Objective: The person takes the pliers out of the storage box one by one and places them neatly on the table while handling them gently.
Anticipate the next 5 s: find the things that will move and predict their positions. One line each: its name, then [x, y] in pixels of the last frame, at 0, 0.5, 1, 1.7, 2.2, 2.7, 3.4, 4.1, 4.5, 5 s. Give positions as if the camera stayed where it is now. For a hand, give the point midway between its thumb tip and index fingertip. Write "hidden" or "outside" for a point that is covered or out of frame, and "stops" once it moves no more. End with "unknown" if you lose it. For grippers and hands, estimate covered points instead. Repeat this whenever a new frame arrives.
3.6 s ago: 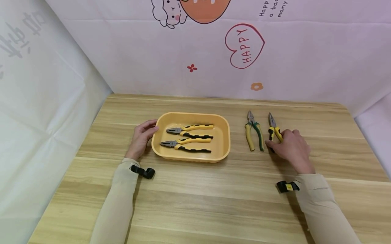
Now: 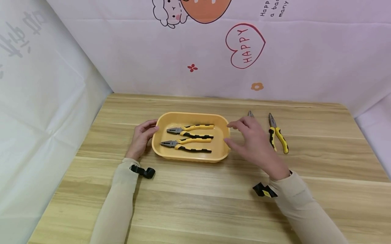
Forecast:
right hand: [231, 135] [214, 138] [202, 140] [196, 144] [194, 145] [194, 145] [195, 147] stops

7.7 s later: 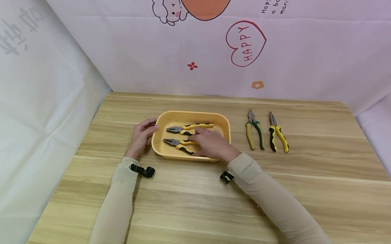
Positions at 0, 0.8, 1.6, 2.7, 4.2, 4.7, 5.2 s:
large yellow and black combination pliers: [186, 145] [186, 145] [187, 141] [196, 133] [230, 129] [241, 129] [256, 129]
right hand: [194, 149] [192, 149] [193, 144] [204, 138] [237, 135] [247, 133] [261, 133]

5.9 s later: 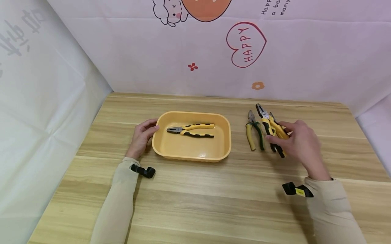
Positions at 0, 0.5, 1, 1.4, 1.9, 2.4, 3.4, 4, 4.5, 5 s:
large yellow and black combination pliers: [272, 127] [282, 126] [290, 126] [296, 128] [299, 128] [299, 129] [297, 129] stops
right hand: [276, 131] [284, 129] [294, 128] [301, 130] [304, 130] [304, 131] [301, 132] stops

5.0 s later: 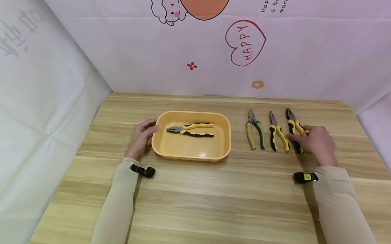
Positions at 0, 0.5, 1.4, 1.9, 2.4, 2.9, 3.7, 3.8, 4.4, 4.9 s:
right hand: [300, 130] [300, 132] [300, 129] [286, 126] [269, 131] [251, 130] [222, 133] [220, 133] [206, 133] [197, 136]

